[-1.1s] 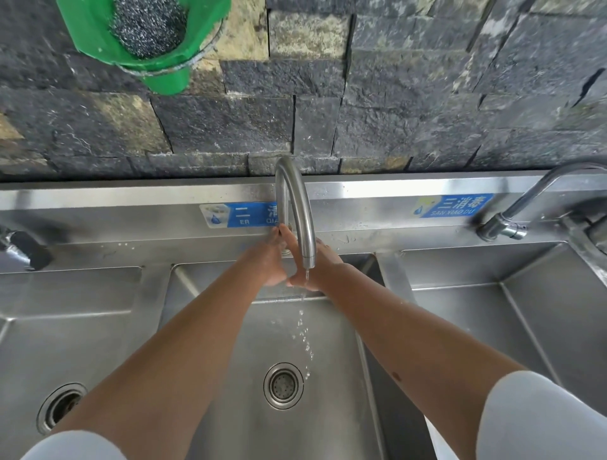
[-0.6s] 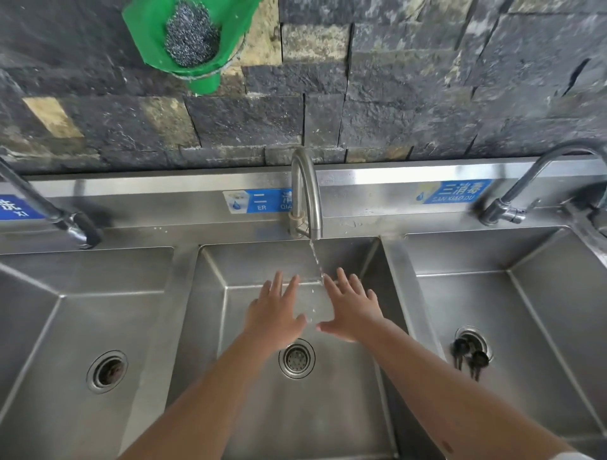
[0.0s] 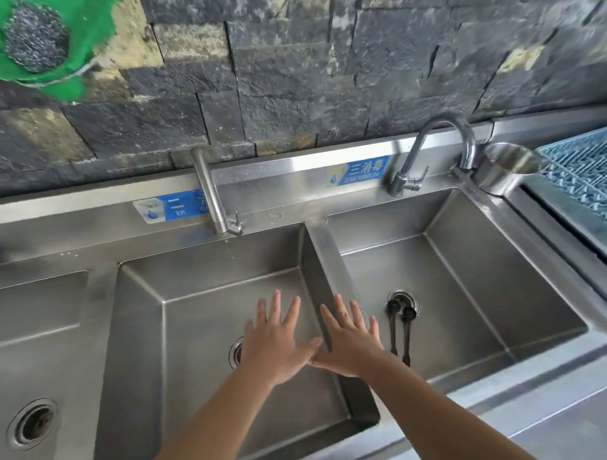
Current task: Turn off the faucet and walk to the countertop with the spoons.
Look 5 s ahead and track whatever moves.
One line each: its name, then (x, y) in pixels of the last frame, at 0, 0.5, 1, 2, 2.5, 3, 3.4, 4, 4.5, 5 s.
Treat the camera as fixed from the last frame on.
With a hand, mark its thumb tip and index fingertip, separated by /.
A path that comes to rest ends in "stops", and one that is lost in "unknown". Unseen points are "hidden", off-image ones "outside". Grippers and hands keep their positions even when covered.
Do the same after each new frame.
dark brown long-handled spoon: (393, 330) (393, 330) (393, 330) (401, 319) (432, 272) (427, 270) (423, 281) (451, 320) outside hidden
dark brown long-handled spoon: (407, 337) (407, 337) (407, 337) (414, 325) (458, 284) (473, 306) (472, 305) (483, 329) outside hidden
left hand: (318, 338)/(295, 294) (428, 318)/(411, 287) (408, 320)/(388, 315) (401, 310)/(400, 311) (433, 264)/(430, 268) (422, 271)/(423, 279) (420, 280)/(418, 285) (444, 302)/(451, 304) (530, 459)/outside unknown
right hand: (304, 357)/(322, 302) (414, 328)/(415, 293) (415, 325)/(416, 326) (415, 315)/(416, 318) (457, 273)/(454, 274) (472, 290)/(467, 295) (466, 290)/(467, 300) (473, 310)/(475, 312) outside unknown

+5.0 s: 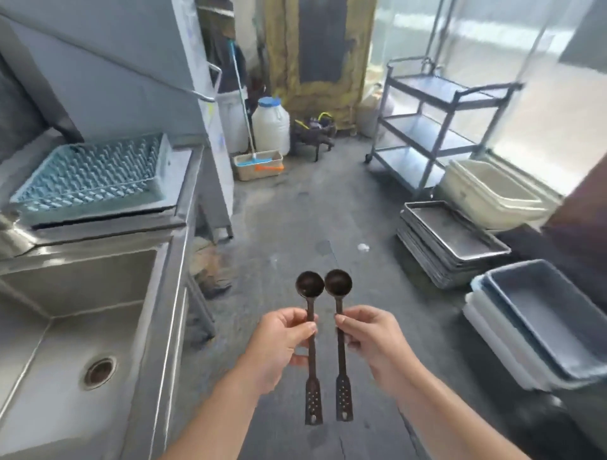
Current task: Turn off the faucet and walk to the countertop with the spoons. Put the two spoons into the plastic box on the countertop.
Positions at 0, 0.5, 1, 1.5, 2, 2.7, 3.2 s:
dark brown long-handled spoon: (311, 347) outside outside outside outside outside outside
dark brown long-handled spoon: (341, 345) outside outside outside outside outside outside
left hand: (314, 327)/(322, 323) outside outside outside outside outside outside
right hand: (332, 321)/(332, 326) outside outside outside outside outside outside

